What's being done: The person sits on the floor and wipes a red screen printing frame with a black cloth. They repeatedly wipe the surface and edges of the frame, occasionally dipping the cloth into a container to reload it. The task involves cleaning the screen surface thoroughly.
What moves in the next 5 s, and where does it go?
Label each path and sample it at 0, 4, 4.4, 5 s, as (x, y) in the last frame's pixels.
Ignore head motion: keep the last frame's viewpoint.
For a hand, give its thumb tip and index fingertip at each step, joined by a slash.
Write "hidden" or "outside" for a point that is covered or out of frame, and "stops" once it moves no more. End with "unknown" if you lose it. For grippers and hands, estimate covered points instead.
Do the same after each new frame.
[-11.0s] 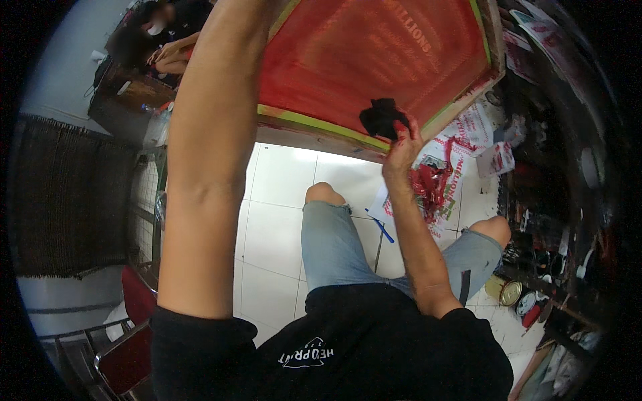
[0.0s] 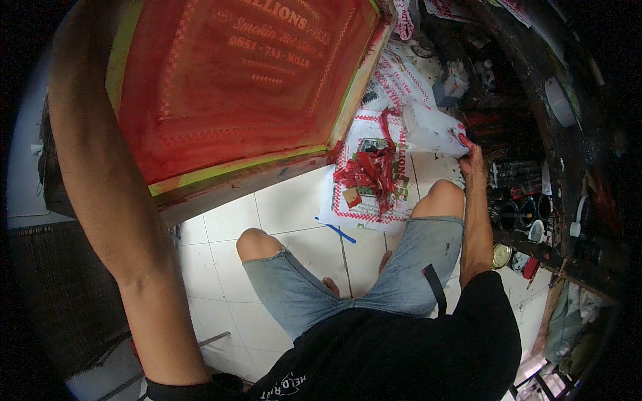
black cloth: hidden (307, 150) (241, 173) (219, 181)
right hand: (462, 137)/(459, 132) (300, 154)/(300, 147) (248, 172)/(245, 165) (224, 180)/(222, 173)

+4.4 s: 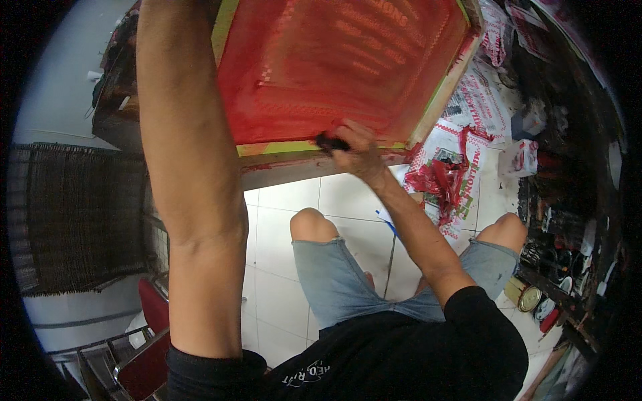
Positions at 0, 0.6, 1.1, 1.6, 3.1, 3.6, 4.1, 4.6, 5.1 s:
black cloth: (330, 143) (308, 144) (284, 141) (304, 140) (317, 140) (316, 141) (309, 136) (336, 145) (321, 139)
right hand: (337, 144)/(336, 137) (312, 145)/(314, 137) (298, 147)/(299, 138) (302, 147)/(296, 137) (328, 150)/(321, 136) (329, 146)/(318, 137) (314, 146)/(313, 132) (342, 147)/(341, 135) (335, 149)/(334, 130)

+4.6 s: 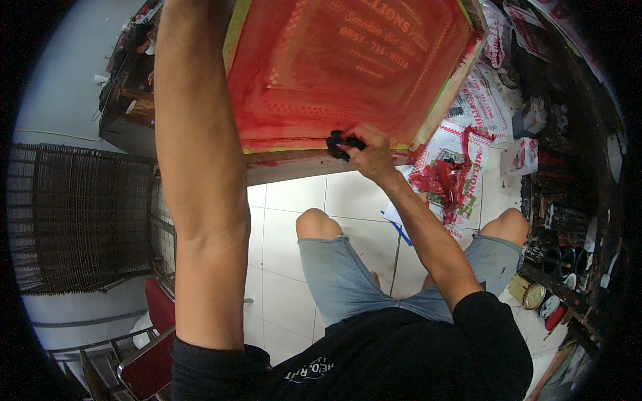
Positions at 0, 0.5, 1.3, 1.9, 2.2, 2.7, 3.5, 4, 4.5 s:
black cloth: (341, 145) (326, 140) (289, 144) (350, 141) (302, 146) (276, 150) (291, 140) (244, 142) (249, 66)
right hand: (346, 148)/(345, 136) (340, 149)/(338, 131) (301, 152)/(296, 141) (352, 146)/(345, 138) (313, 150)/(307, 141) (275, 162)/(267, 149) (293, 148)/(288, 137) (271, 134)/(261, 128) (264, 87)/(260, 80)

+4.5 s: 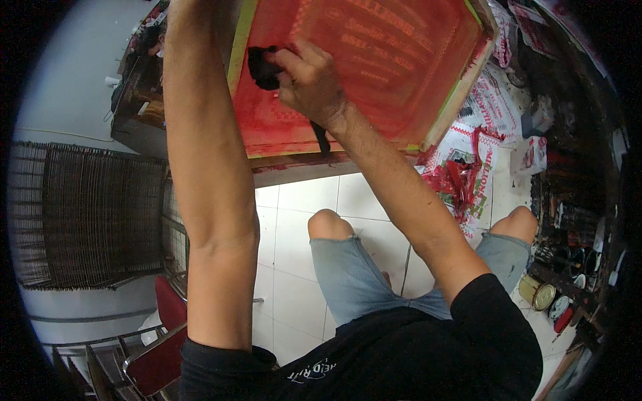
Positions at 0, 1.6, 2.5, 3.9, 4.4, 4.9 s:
red screen printing frame: (351, 64) (355, 65) hidden hidden hidden (364, 65)
black cloth: (264, 67) (401, 138) (375, 144) (382, 146) (385, 147) (406, 144)
right hand: (279, 87)/(275, 81) (401, 141)/(401, 136) (383, 149)/(382, 141) (375, 152)/(387, 145) (390, 150)/(392, 143) (405, 147)/(409, 143)

